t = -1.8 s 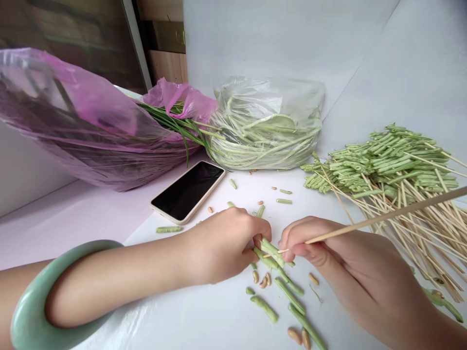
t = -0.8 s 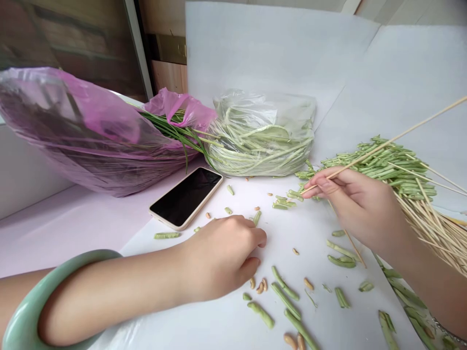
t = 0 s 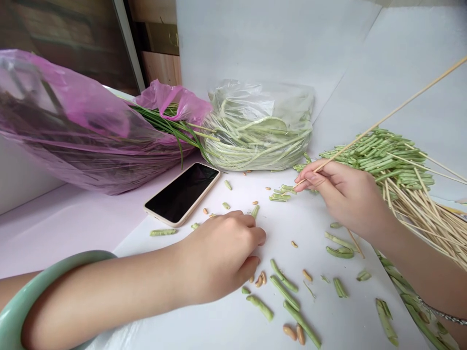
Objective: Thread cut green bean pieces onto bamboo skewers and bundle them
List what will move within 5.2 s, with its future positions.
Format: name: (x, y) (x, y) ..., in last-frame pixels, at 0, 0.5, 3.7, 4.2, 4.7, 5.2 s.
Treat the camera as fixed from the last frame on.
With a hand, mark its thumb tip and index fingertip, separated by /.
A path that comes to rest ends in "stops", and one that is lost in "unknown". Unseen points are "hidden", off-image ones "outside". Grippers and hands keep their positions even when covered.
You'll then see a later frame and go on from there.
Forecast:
bamboo skewer with green bean pieces: (374, 127) (365, 109) hidden hidden hidden outside
short cut green bean piece: (277, 199) (277, 199) (277, 199) (282, 199) (310, 208) (335, 280)
left hand: (252, 256)/(248, 262) (267, 261)/(257, 260) (275, 192)/(274, 195) (274, 196)/(275, 200) (308, 220)/(303, 217) (361, 295)/(330, 281)

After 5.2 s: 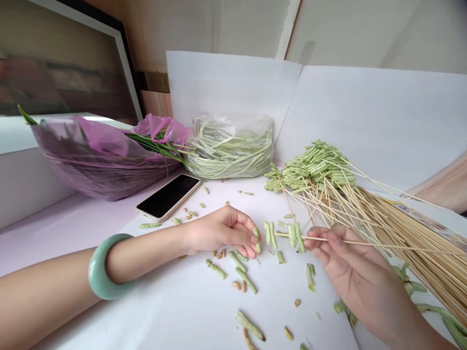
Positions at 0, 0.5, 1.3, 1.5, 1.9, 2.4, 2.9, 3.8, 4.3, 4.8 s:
bamboo skewer with green bean pieces: (358, 243) (334, 240) (326, 251) (327, 252) (325, 257) (325, 248) (329, 245) (324, 246) stops
short cut green bean piece: (257, 239) (253, 237) (252, 242) (252, 243) (252, 246) (258, 240) (262, 232) (262, 235) (262, 238) (264, 233)
left hand: (266, 243)/(258, 243) (262, 242)/(255, 241) (257, 246)/(254, 246) (255, 248)/(254, 249) (256, 252)/(255, 254) (258, 243)/(256, 240) (229, 206)/(228, 206) (253, 229)/(254, 229) (252, 222)/(252, 223) (257, 230)/(256, 230)
right hand: (330, 236)/(329, 242) (312, 236)/(313, 241) (309, 245)/(312, 255) (311, 249)/(314, 259) (301, 253)/(308, 257) (313, 244)/(317, 251) (315, 239)/(319, 246) (316, 241)/(320, 252) (314, 240)/(316, 249) (316, 239)/(317, 245)

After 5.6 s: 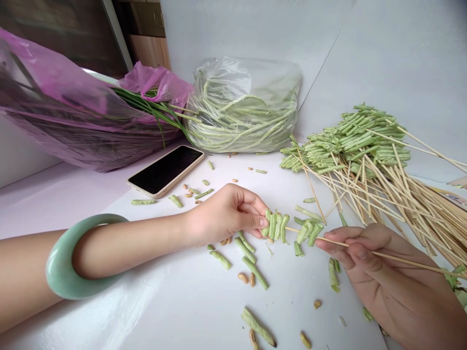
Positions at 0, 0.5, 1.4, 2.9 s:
bamboo skewer with green bean pieces: (358, 249) (359, 251) (364, 254) (360, 238)
short cut green bean piece: (272, 227) (272, 229) (272, 232) (278, 210)
slim cut green bean piece: (266, 224) (266, 227) (267, 230) (261, 208)
left hand: (280, 230)/(271, 226) (273, 230)/(270, 228) (288, 241)/(273, 233) (285, 242)/(279, 199)
right hand: (353, 245)/(351, 252) (363, 242)/(355, 249) (346, 246)/(355, 255) (360, 228)/(356, 237)

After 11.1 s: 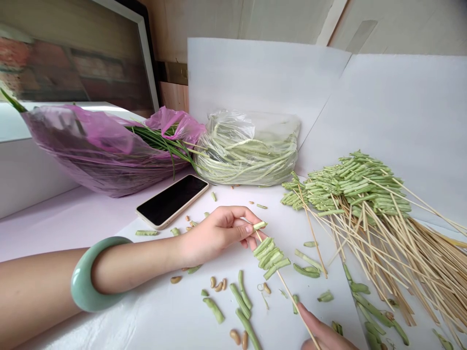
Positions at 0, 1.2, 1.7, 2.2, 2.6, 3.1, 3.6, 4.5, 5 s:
bamboo skewer with green bean pieces: (290, 297) (299, 306) (301, 309) (305, 324) (307, 333) (313, 342) (315, 340) (321, 324) (324, 323)
short cut green bean piece: hidden (265, 243) (267, 246) (265, 247) (261, 251) (265, 257) (264, 250) (274, 229) (279, 229)
slim cut green bean piece: (259, 226) (263, 239) (265, 241) (263, 242) (259, 246) (262, 252) (261, 245) (272, 223) (277, 222)
left hand: (265, 229)/(262, 232) (266, 257)/(274, 233) (268, 270)/(278, 230) (254, 263)/(274, 231) (249, 253)/(264, 235) (252, 247)/(265, 237) (256, 244)/(272, 236) (256, 242)/(275, 229) (255, 244)/(277, 232)

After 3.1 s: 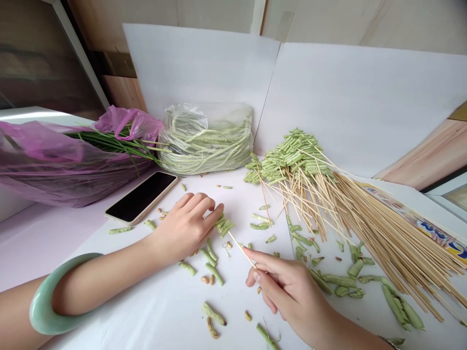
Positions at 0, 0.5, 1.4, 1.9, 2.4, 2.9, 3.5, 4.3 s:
bamboo skewer with green bean pieces: (255, 266) (256, 265) (259, 254) (260, 253) (314, 231) (343, 140) (341, 154) hidden
short cut green bean piece: (223, 224) (222, 219) (227, 202) (230, 200) hidden hidden hidden hidden
slim cut green bean piece: (220, 221) (220, 216) (225, 197) (228, 195) hidden hidden hidden hidden
left hand: (212, 219)/(223, 210) (216, 216)/(228, 207) (213, 214)/(221, 200) (212, 216)/(222, 202) (209, 240)/(214, 248) (202, 182)/(214, 194) (202, 154)/(212, 165) (187, 134)/(191, 128)
right hand: (257, 271)/(239, 248) (255, 269)/(239, 245) (262, 259)/(248, 236) (263, 259)/(249, 235) (303, 204)/(289, 186) (324, 133)/(327, 131) (329, 147)/(329, 146) (389, 220)/(387, 219)

